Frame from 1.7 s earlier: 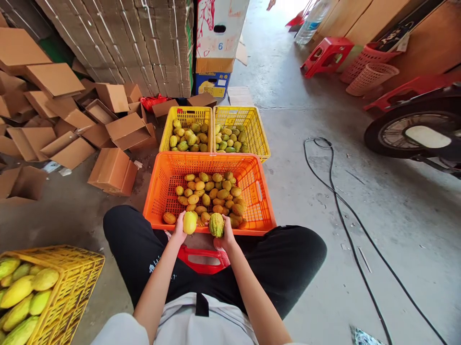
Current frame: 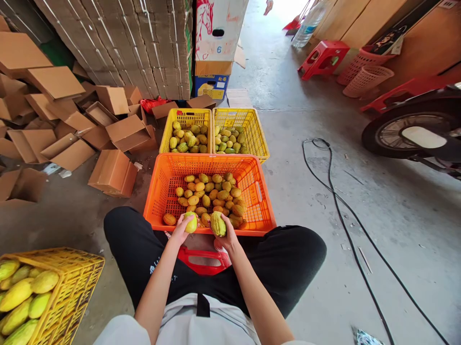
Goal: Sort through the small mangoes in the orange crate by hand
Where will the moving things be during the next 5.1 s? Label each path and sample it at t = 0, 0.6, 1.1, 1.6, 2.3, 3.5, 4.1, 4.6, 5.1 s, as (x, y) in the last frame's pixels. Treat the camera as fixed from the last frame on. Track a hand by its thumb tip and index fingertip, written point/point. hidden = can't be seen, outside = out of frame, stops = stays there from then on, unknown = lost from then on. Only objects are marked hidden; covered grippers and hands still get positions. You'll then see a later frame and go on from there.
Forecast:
left hand: (195, 215)/(190, 214) (186, 210)/(193, 213) (193, 213)/(190, 214) (186, 210)/(191, 214) (193, 214)/(191, 215) (190, 212)/(190, 214) (188, 212)/(193, 212) (196, 215)/(191, 214) (189, 211)/(193, 214)

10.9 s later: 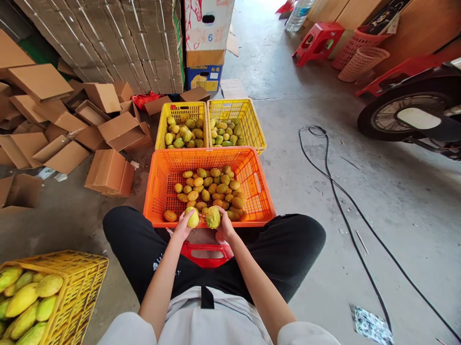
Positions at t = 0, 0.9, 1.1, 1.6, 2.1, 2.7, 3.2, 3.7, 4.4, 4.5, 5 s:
left hand: (195, 208)/(192, 209) (189, 207)/(194, 210) (188, 207)/(194, 209) (188, 207)/(193, 210) (190, 206)/(190, 209) (186, 208)/(194, 208) (193, 209)/(193, 211) (191, 208)/(195, 211) (197, 210)/(193, 212) stops

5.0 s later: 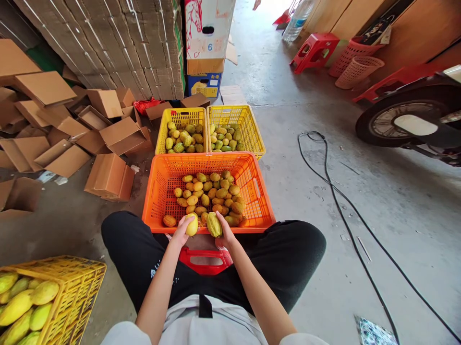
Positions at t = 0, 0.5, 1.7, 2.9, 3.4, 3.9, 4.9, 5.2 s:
left hand: (196, 216)/(192, 216) (192, 216)/(193, 217) (194, 216)/(187, 216) (196, 215)/(192, 216) (191, 216)/(190, 215) (186, 213)/(191, 218) stops

